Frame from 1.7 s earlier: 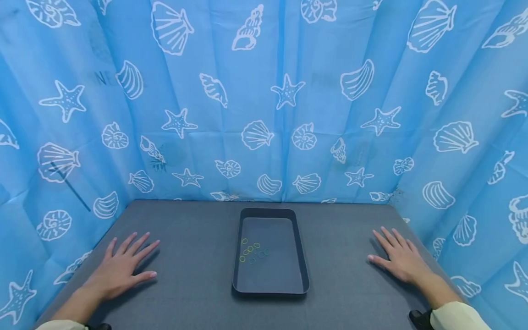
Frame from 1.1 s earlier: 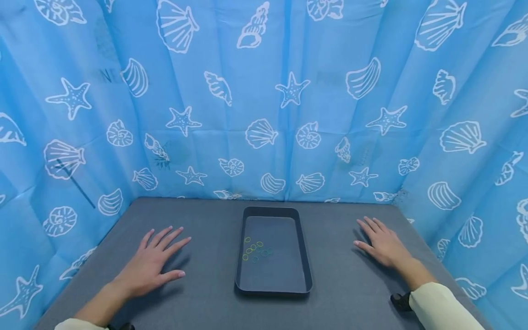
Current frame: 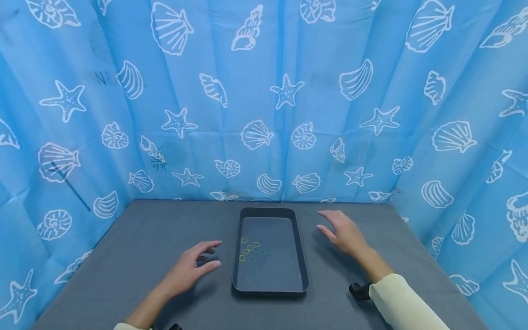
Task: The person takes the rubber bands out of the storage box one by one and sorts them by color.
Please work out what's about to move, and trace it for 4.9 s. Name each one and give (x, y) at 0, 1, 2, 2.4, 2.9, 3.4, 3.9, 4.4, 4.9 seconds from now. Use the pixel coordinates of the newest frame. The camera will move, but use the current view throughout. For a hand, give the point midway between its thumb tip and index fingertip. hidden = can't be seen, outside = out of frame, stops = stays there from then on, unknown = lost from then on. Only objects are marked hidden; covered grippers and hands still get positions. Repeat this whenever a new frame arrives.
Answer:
yellow rubber band: (257, 245) (257, 245) (257, 245) (257, 245) (257, 245) (254, 244) (255, 244) (256, 242) (264, 225)
left hand: (226, 251) (237, 248) (244, 251) stops
right hand: (323, 220) (292, 216) (270, 223) (262, 234) (259, 236) (259, 242) (260, 244) (261, 240) (269, 222)

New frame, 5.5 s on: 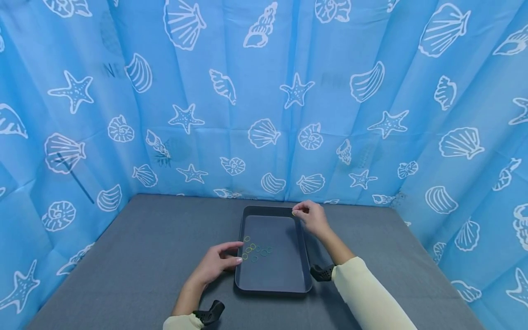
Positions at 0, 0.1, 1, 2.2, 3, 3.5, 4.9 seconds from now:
yellow rubber band: (294, 215) (298, 216) (315, 233) stops
right hand: (299, 212) (303, 213) (321, 231) (320, 224) (296, 212) (275, 224) (274, 249)

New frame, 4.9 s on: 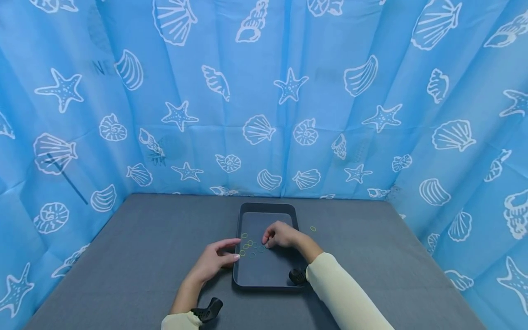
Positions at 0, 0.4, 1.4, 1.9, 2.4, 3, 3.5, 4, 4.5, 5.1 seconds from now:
blue rubber band: (265, 247) (266, 247) (268, 236) (280, 224) (296, 222) (308, 227) (312, 231) (314, 234) stops
right hand: (271, 245) (270, 246) (274, 233) (285, 222) (302, 218) (313, 223) (318, 229) stops

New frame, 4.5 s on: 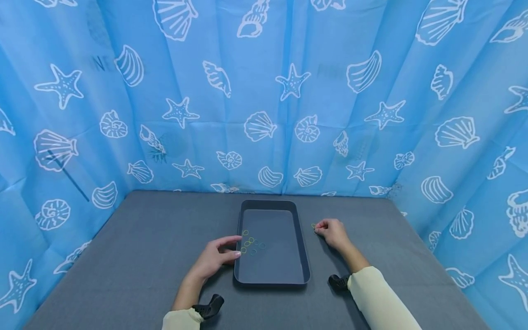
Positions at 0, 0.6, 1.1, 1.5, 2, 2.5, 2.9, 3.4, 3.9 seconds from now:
right hand: (322, 230) (322, 229) (323, 227) (319, 218) (308, 201) (288, 202) (271, 217) (266, 233) (266, 242)

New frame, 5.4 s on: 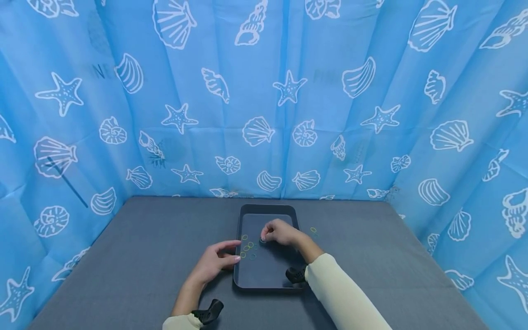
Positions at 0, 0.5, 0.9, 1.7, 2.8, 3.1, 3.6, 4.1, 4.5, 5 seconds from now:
blue rubber band: (262, 242) (274, 223) (289, 217) (312, 232) (323, 235) stops
right hand: (268, 238) (278, 220) (294, 215) (319, 229) (328, 235) (329, 235) (328, 230) (317, 220) (301, 217) (281, 222)

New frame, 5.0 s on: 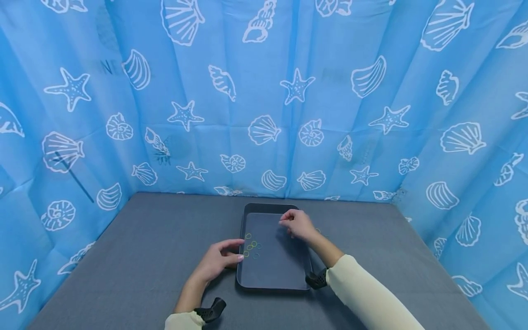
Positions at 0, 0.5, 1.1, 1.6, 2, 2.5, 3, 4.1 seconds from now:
right hand: (286, 222) (270, 232) (264, 241) (263, 243) (263, 244) (263, 245) (264, 245) (267, 241)

